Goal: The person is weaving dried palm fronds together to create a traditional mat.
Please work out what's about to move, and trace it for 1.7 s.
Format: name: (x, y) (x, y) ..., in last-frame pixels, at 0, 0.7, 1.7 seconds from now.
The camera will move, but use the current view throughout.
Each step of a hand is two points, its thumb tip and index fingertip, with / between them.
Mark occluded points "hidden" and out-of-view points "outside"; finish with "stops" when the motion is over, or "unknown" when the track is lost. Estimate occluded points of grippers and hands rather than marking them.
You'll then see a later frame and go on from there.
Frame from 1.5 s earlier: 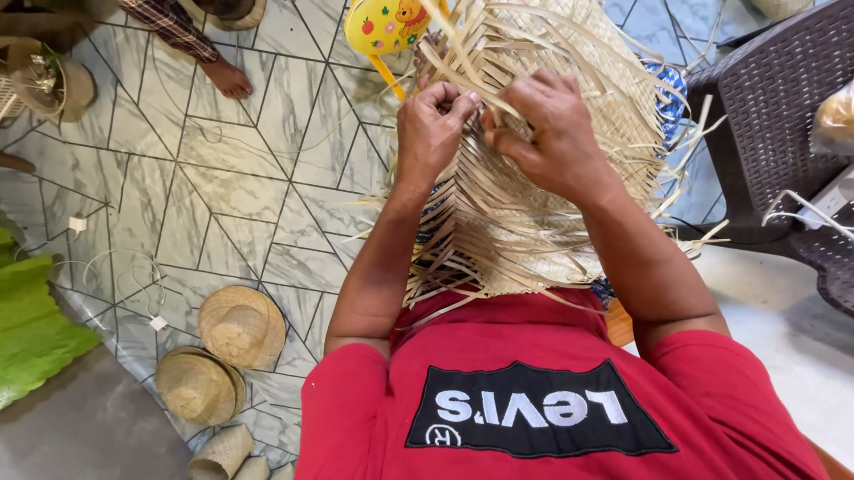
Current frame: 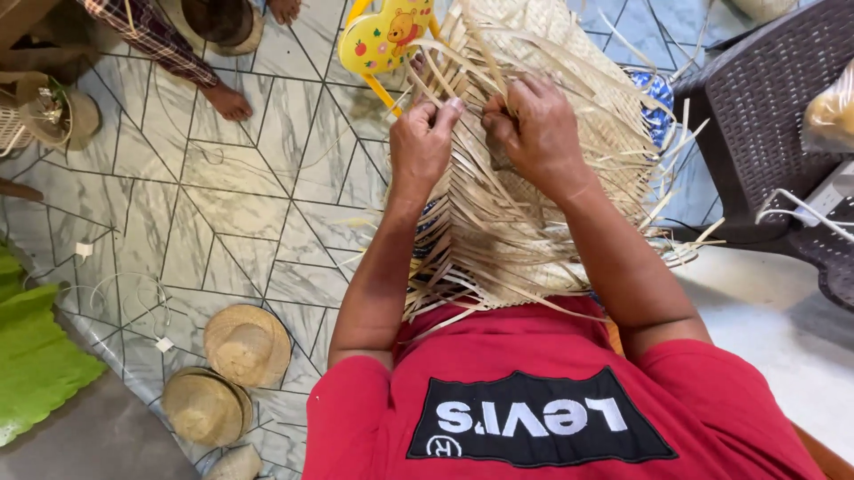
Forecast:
partly woven palm mat: (536, 167) (539, 164) (554, 171)
dried palm frond strip: (478, 77) (645, 167) hidden
left hand: (457, 103)/(452, 129) (484, 134)/(465, 124) (460, 100)/(463, 106)
right hand: (489, 115)/(497, 113) (668, 111)/(833, 78) (491, 172)/(485, 156)

